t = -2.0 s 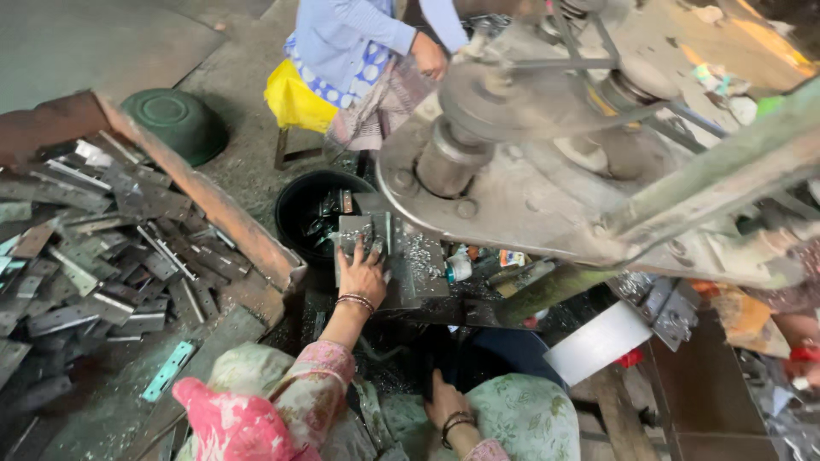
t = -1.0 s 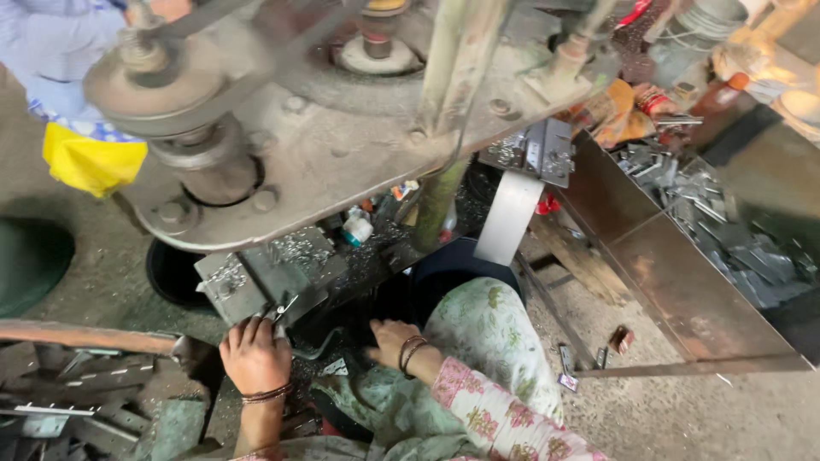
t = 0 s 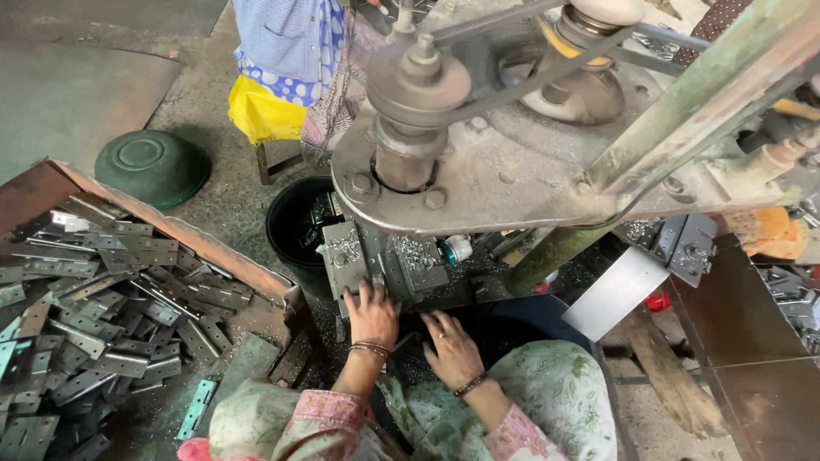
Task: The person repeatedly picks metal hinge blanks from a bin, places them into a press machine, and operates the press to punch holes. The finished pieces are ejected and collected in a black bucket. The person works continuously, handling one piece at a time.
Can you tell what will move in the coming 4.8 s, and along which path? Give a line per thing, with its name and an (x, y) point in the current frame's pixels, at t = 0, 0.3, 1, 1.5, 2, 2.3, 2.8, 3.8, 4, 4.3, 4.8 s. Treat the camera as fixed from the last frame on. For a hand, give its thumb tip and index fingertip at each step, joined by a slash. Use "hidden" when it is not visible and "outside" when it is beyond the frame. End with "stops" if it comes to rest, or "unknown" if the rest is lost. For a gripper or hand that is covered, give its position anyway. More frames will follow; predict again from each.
dark steel hinge: (381, 274) (380, 268) (378, 262) (380, 249) (379, 255) (380, 249) (378, 240) (378, 239) (377, 234) (377, 229) (368, 224)
dark press lever handle: (424, 348) (449, 367) (447, 368) (451, 368) (451, 356) (451, 368) (450, 364) (453, 362) (454, 350) (452, 365) (451, 328)
left hand: (399, 306)/(384, 298) (392, 300)/(382, 291) (392, 300)/(381, 289) (385, 284)/(379, 274) (391, 289)/(382, 285) (392, 286)/(383, 283) (383, 272)/(377, 266) (396, 284)/(382, 274) (392, 276)/(379, 266) (387, 271)/(375, 261) (249, 312)/(242, 299)
right hand: (427, 347)/(427, 316) (446, 382)/(453, 344) (450, 386)/(456, 352) (451, 385)/(458, 351) (451, 388)/(455, 355) (450, 381)/(456, 349) (453, 378)/(460, 345) (449, 384)/(457, 348) (452, 385)/(457, 354) (452, 376)/(461, 343) (457, 358)/(461, 324)

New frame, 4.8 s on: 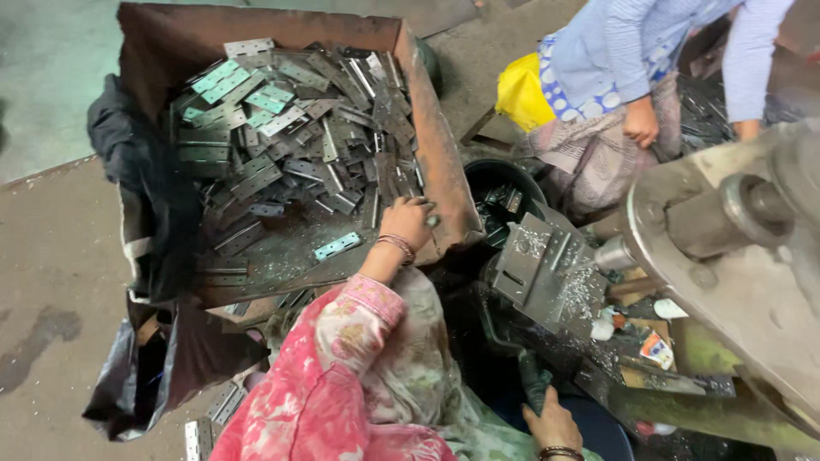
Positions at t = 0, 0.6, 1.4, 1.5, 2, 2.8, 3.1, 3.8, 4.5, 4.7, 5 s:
shiny teal-tinted steel hinge: (337, 246) (337, 235) (477, 218) (518, 249) (549, 310) (549, 272) (546, 273) (552, 262) (560, 257) (560, 253) (555, 259)
dark press lever handle: (533, 382) (534, 377) (528, 387) (531, 396) (528, 400) (507, 406) (514, 404) (518, 400) (513, 403) (507, 403) (514, 402)
left hand: (430, 227)/(431, 213) (335, 237)/(339, 228) (462, 228)/(465, 200) (512, 268)/(522, 241) (523, 346)/(532, 328) (526, 319)/(529, 303) (526, 314)/(519, 303) (535, 288)/(531, 276) (538, 291)/(537, 276) (534, 286)/(537, 269) (533, 293)/(534, 277)
right hand: (518, 407)/(543, 387) (527, 403)/(554, 381) (519, 413)/(544, 394) (519, 416)/(544, 396) (515, 420)/(539, 397) (492, 410)/(521, 399) (491, 421)/(515, 403) (495, 419)/(520, 401) (491, 417)/(518, 401) (491, 416)/(524, 401) (497, 419)/(523, 401)

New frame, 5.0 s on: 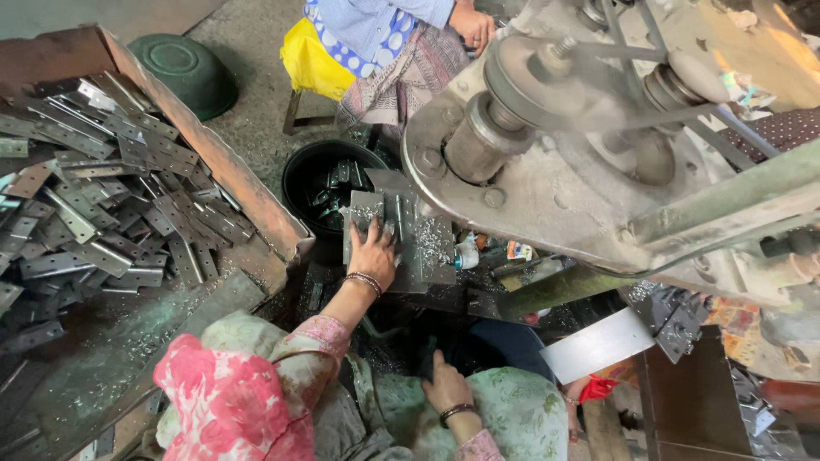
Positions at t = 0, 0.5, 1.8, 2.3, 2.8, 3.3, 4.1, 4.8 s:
shiny teal-tinted steel hinge: (397, 219) (404, 273) (398, 243) (399, 240) (399, 231) (399, 223) (399, 211) (393, 207)
gray steel hinge: (18, 447) (18, 447) (18, 447) (18, 447) (18, 447) (18, 447) (18, 447) outside
dark press lever handle: (429, 359) (433, 355) (437, 356) (436, 361) (430, 366) (424, 368) (429, 363) (433, 328)
left hand: (394, 258)/(390, 243) (389, 312)/(389, 291) (403, 282)/(394, 267) (398, 273)/(391, 261) (398, 266)/(391, 256) (394, 264)/(390, 253) (386, 252)/(384, 232) (23, 408)/(23, 387)
right hand: (422, 383)/(436, 353) (430, 378)/(445, 348) (423, 367)/(439, 339) (421, 389)/(436, 356) (425, 382)/(439, 349) (423, 379)/(442, 350) (427, 377)/(441, 343) (434, 355)/(449, 322)

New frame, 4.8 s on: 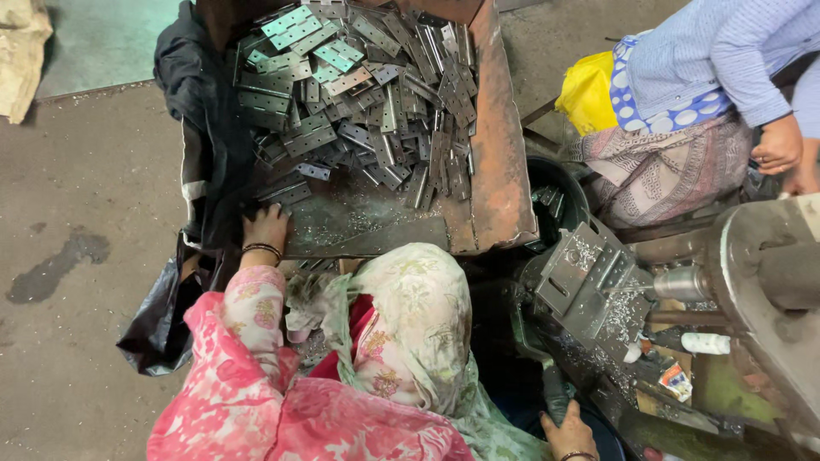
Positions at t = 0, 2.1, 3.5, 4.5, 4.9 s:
gray steel hinge: (260, 218) hidden (599, 301) (604, 293) (607, 292)
dark press lever handle: (553, 391) (534, 397) (540, 411) (521, 414) (521, 414)
left hand: (288, 219)/(293, 207) (391, 189)/(394, 169) (566, 335)/(576, 322) (567, 331)/(584, 318) (570, 337)/(563, 313)
right hand: (541, 413)/(572, 398) (522, 417)/(545, 409) (525, 427)/(553, 412) (509, 423)/(537, 413) (507, 421)/(536, 411)

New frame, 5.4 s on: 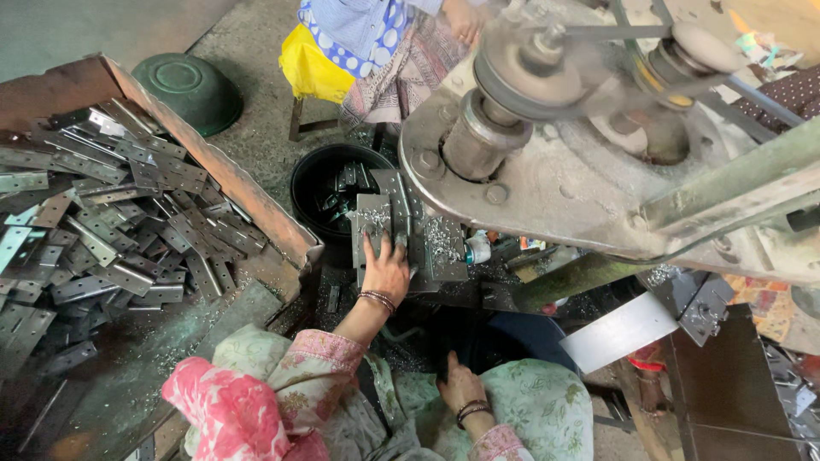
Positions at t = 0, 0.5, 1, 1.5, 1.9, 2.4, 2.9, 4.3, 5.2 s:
gray steel hinge: (404, 227) (404, 223) (406, 228) (407, 228) (404, 225) (406, 222) (405, 225) (406, 211) (408, 281)
dark press lever handle: (445, 361) (444, 368) (450, 349) (446, 360) (448, 345) (443, 362) (448, 346) (442, 367) (441, 353)
left hand: (410, 269)/(400, 258) (409, 268)/(401, 258) (405, 257)/(397, 246) (408, 255)/(399, 244) (406, 254)/(395, 242) (409, 251)/(401, 238) (407, 256)/(398, 247) (400, 239)/(398, 233) (394, 313)/(393, 294)

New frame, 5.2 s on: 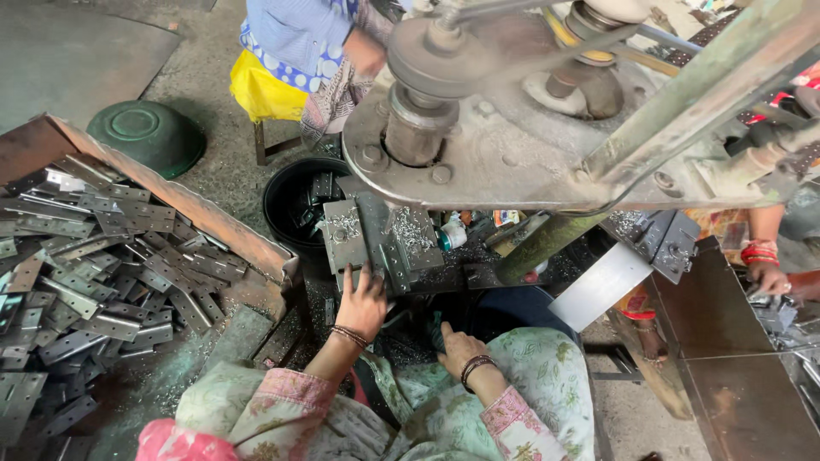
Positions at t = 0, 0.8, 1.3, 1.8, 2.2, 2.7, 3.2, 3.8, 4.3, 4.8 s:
gray steel hinge: (391, 270) (416, 256) (382, 261) (368, 252) (378, 249) (379, 238) (378, 228) (376, 217) (376, 212) (374, 204)
left hand: (383, 303)/(379, 285) (375, 267)/(383, 252) unknown
right hand: (441, 357)/(449, 333) (429, 277)/(435, 263) (400, 301)/(398, 286) (435, 357)/(440, 335) (445, 361)/(455, 338) (440, 359)/(454, 330) (443, 365)/(454, 334) (444, 360)/(454, 334) (443, 364)/(452, 337) (447, 349)/(458, 318)

